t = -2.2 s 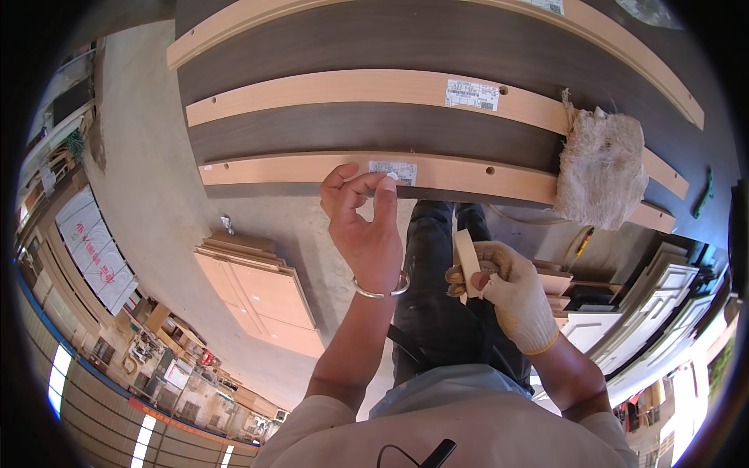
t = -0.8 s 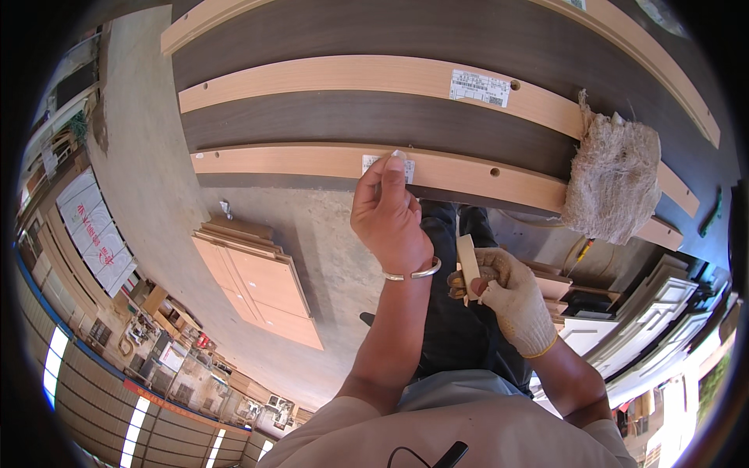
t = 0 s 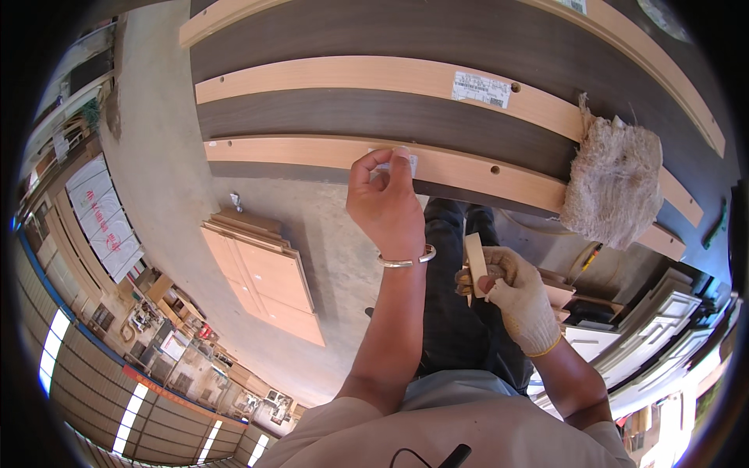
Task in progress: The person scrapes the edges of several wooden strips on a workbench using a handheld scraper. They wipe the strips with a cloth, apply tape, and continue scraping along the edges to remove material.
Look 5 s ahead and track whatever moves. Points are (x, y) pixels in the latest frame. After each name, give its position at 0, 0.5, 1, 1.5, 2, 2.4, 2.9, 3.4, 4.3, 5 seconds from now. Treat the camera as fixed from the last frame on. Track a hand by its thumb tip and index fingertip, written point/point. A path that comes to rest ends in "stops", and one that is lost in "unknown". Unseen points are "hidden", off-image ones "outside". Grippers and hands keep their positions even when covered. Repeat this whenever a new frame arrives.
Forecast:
masking tape roll: (475, 263) (481, 261) (483, 259) (479, 265) (527, 214) (530, 208) (519, 204) (513, 203) (516, 203) (524, 204)
white barcode label: (396, 165) (395, 164) (389, 160) (395, 164) (401, 159) (407, 155) (419, 152) (411, 154) hidden (274, 165)
left hand: (399, 150)/(392, 154) (384, 153)/(365, 155) (419, 193)/(391, 160) (431, 199)/(405, 154) (380, 177)/(350, 146) (422, 177)/(410, 173) (413, 164)/(403, 164) (412, 171)/(405, 168) (409, 162)/(403, 157) (284, 159)/(277, 158)
right hand: (480, 280)/(474, 256) (490, 276)/(480, 253) (489, 274)/(481, 251) (495, 270)/(480, 255) (560, 179)/(540, 180) (557, 159)/(544, 167) (538, 150)/(531, 158) (532, 152)/(524, 164) (535, 152)/(525, 164) (543, 151)/(537, 161)

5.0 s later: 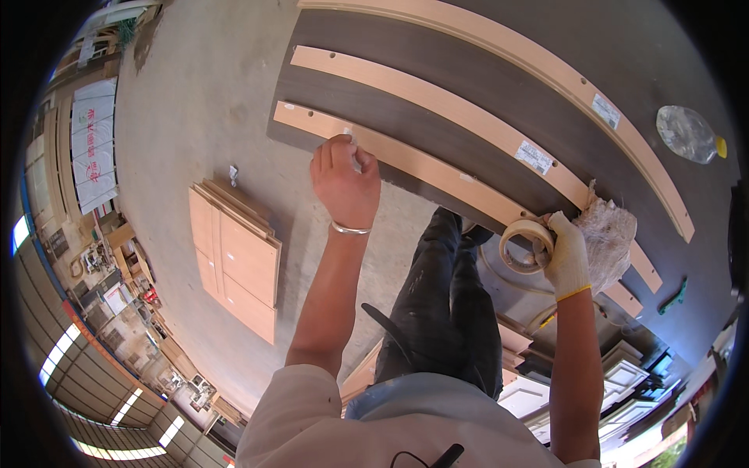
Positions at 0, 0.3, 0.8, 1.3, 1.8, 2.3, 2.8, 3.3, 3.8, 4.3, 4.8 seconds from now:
masking tape roll: (525, 247) (526, 248) (526, 248) (526, 248) (525, 248) (522, 244) (519, 240) (514, 277) (596, 317) (686, 286) (686, 286)
beige wiping cloth: (607, 242) (607, 242) (607, 242) (607, 242) (607, 242) (607, 242) (607, 242) (607, 242) (607, 242) (607, 242) (598, 224)
white barcode label: (352, 150) (359, 138) (369, 141) (375, 144) (377, 142) (371, 141) stops
left hand: (354, 149)/(354, 146) (369, 150)/(369, 145) (394, 164)/(383, 147) (371, 161)/(364, 130) (389, 170)/(386, 138) (439, 200)/(447, 164) (452, 199)/(450, 160) (438, 198)/(452, 155) (361, 174)/(352, 125) (424, 188)/(449, 147) (423, 173)/(435, 145)
right hand: (550, 211)/(544, 217) (551, 211)/(545, 218) (552, 213)/(545, 220) (553, 213)/(545, 219) (552, 214)/(543, 220) (544, 207)/(533, 216) (539, 201)/(524, 210) (540, 248)/(524, 243) (601, 324)/(610, 300) (653, 271)/(668, 262) (583, 242)/(586, 227)

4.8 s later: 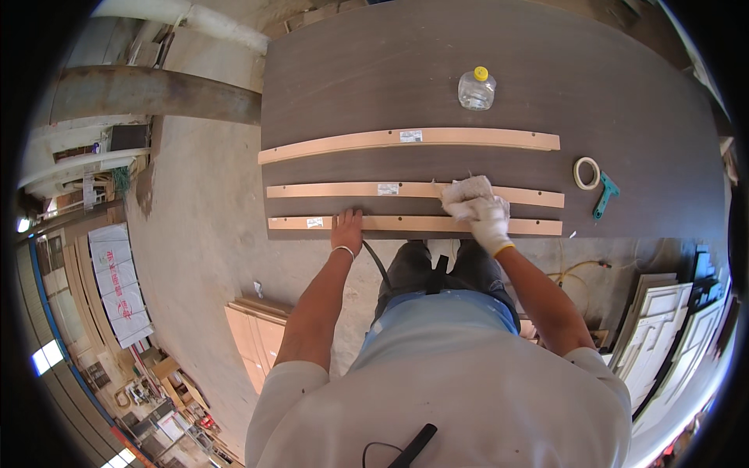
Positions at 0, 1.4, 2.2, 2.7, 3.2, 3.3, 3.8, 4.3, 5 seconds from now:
beige wiping cloth: (466, 197) (448, 332) (446, 322) (439, 322) (442, 322) (446, 324) (478, 347) (543, 334) (522, 231)
long wooden strip: (415, 223) (439, 211) (406, 191) (424, 195) (411, 192) (411, 192) (427, 200) (427, 204) (428, 211)
long wooden strip: (412, 190) (449, 192) (414, 171) (429, 176) (410, 174) (410, 174) (426, 186) (425, 191) (431, 192)
left hand: (358, 231)/(358, 212) (371, 220)/(379, 210) (364, 203)/(370, 205) (375, 201)/(378, 194) (372, 173)/(368, 167) (379, 173)/(378, 160) (405, 212)/(418, 187) (393, 218)/(409, 198) (453, 105)/(443, 71)
right hand: (474, 215)/(471, 204) (457, 341)/(467, 333) (453, 328)/(455, 324) (447, 330)/(451, 324) (449, 333)/(460, 324) (453, 336)/(465, 326) (485, 367)/(501, 355) (536, 368)/(550, 338) (519, 251)/(522, 227)

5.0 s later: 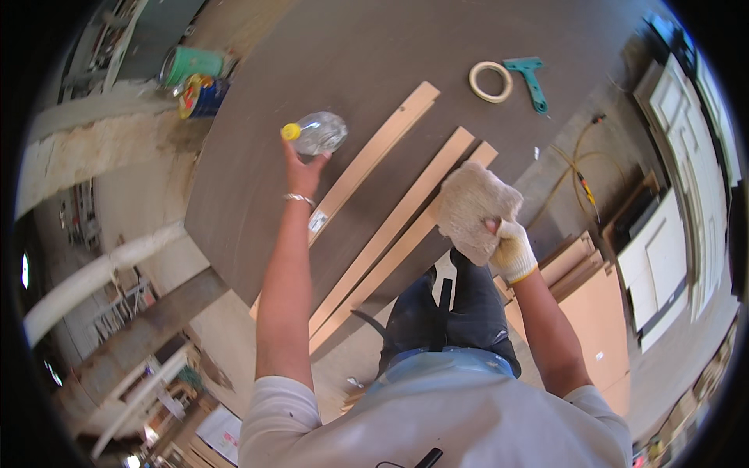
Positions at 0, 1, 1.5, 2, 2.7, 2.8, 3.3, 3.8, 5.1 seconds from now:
beige wiping cloth: (477, 211) (389, 204) (460, 203) (464, 157) (400, 231) (478, 162) (450, 188) (404, 215) (328, 305)
clear bottle with yellow cap: (317, 133) (329, 152) (307, 147) stops
long wooden strip: (394, 255) (394, 255) (394, 255) (404, 250) (436, 209) (411, 237) (406, 247) (389, 272) (356, 299)
long wooden strip: (382, 240) (382, 240) (382, 240) (390, 234) (421, 193) (396, 224) (390, 233) (371, 259) (335, 298)
left hand: (327, 155)/(293, 136) (326, 157)/(319, 139) (343, 259)/(327, 245) (342, 278)/(323, 266) (339, 280)/(320, 267) (338, 279)/(321, 265) (342, 278)/(323, 265) (351, 272)/(332, 260) (304, 328)/(289, 325)
right hand: (494, 228)/(481, 197) (439, 196)/(406, 177) (444, 237)/(444, 216) (444, 185)/(436, 151) (406, 243)/(405, 222) (445, 206)/(443, 192) (440, 222)/(432, 195) (405, 243)/(390, 216) (348, 320)/(336, 313)

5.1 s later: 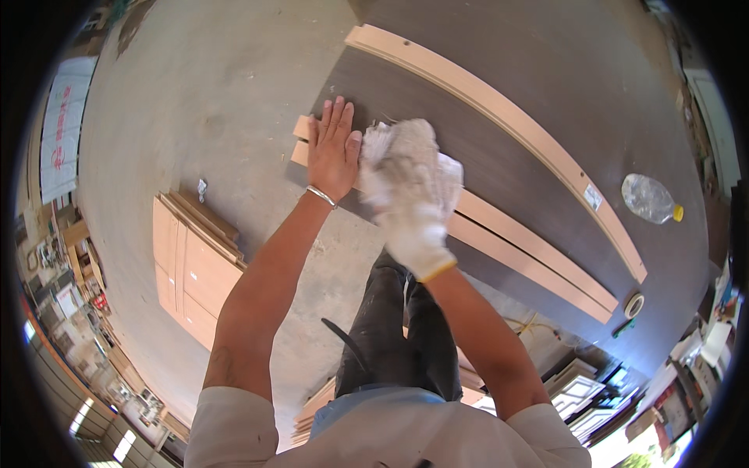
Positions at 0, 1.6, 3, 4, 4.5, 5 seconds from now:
masking tape roll: (634, 305) (634, 305) (634, 305) (629, 294) (643, 384) (614, 400)
beige wiping cloth: (410, 167) (231, 166) (511, 225) (560, 196) stops
long wooden strip: (470, 233) (502, 242) (521, 238) (596, 317) stops
long wooden strip: (477, 209) (511, 226) (533, 226) (606, 310) stops
left hand: (353, 137)/(346, 105) (476, 240)/(492, 199) (376, 170)/(396, 123) (464, 224)/(479, 196) (627, 396)/(648, 395) (603, 395)/(615, 397)
right hand: (399, 208)/(399, 183) (322, 90)/(308, 89) (527, 238)/(515, 212) (625, 299)/(624, 295) (608, 384)/(631, 366) (574, 397)/(607, 402)

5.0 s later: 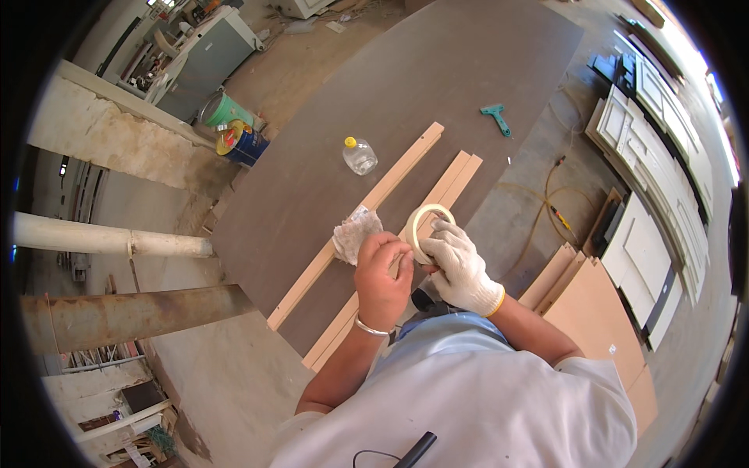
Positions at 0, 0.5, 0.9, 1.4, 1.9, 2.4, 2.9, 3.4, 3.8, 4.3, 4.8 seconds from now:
masking tape roll: (428, 232) (459, 220) (510, 203) (528, 214) (518, 201) (488, 190) (475, 199) (472, 215) stops
left hand: (409, 256)/(406, 248) (437, 250)/(433, 243) (488, 222)/(480, 207) (511, 224)/(504, 219) (498, 212)/(495, 205) (475, 204)/(472, 193) (459, 211)/(459, 201) (457, 186)/(467, 178) stops
right hand: (431, 267)/(422, 245) (452, 250)/(449, 225) (496, 235)/(495, 211) (510, 241)/(502, 214) (506, 225)/(496, 212) (474, 218)/(474, 217) (462, 229)/(459, 234) (465, 239)/(465, 243) (462, 235)/(464, 240) stops

